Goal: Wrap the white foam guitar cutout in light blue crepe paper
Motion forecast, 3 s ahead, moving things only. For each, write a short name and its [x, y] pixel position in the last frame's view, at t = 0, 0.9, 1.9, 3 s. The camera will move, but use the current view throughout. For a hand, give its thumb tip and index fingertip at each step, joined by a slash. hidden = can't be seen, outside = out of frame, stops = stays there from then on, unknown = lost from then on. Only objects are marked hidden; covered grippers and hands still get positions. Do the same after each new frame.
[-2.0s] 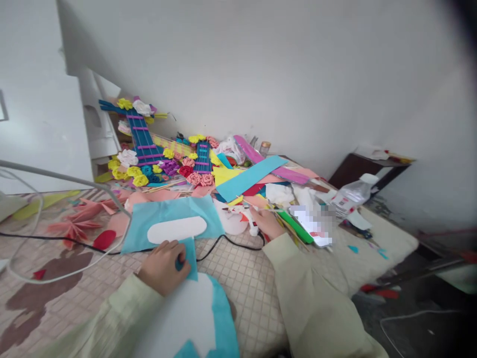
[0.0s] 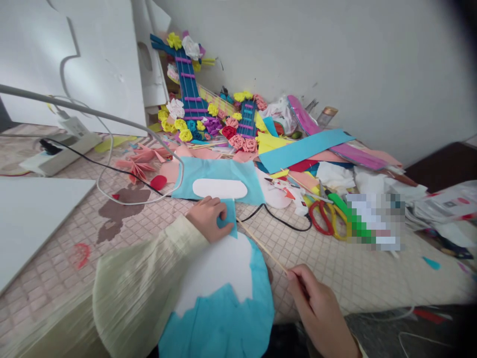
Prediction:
thin wooden stick: [264, 247] [304, 208] [260, 201] [261, 204]
right hand: [290, 277]/[288, 287] [316, 244]/[313, 236] [275, 192]/[274, 198] [272, 198]/[276, 202]

